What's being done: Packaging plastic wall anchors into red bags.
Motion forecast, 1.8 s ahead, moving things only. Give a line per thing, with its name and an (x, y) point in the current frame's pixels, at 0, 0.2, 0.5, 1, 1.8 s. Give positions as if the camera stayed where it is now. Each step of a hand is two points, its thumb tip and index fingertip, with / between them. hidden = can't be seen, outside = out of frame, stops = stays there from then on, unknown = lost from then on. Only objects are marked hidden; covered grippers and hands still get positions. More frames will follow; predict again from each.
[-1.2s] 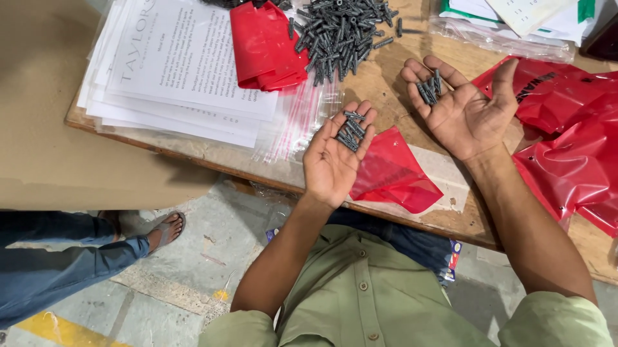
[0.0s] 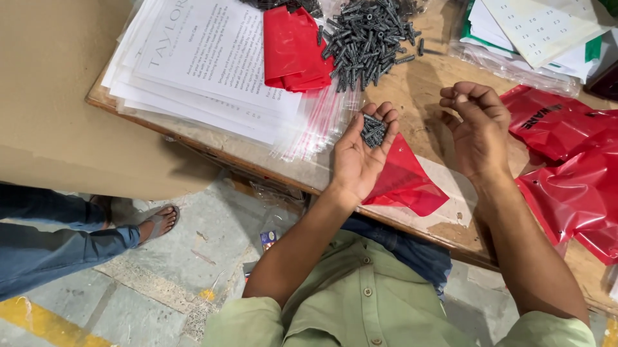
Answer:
left hand: (357, 115)/(373, 108) (359, 115)/(377, 104) (357, 116)/(378, 101) (359, 119)/(375, 120) (359, 119)/(375, 121)
right hand: (463, 97)/(460, 87) (447, 105)/(445, 96) (440, 107)/(438, 98) (414, 69)/(413, 57) (422, 61)/(424, 59)

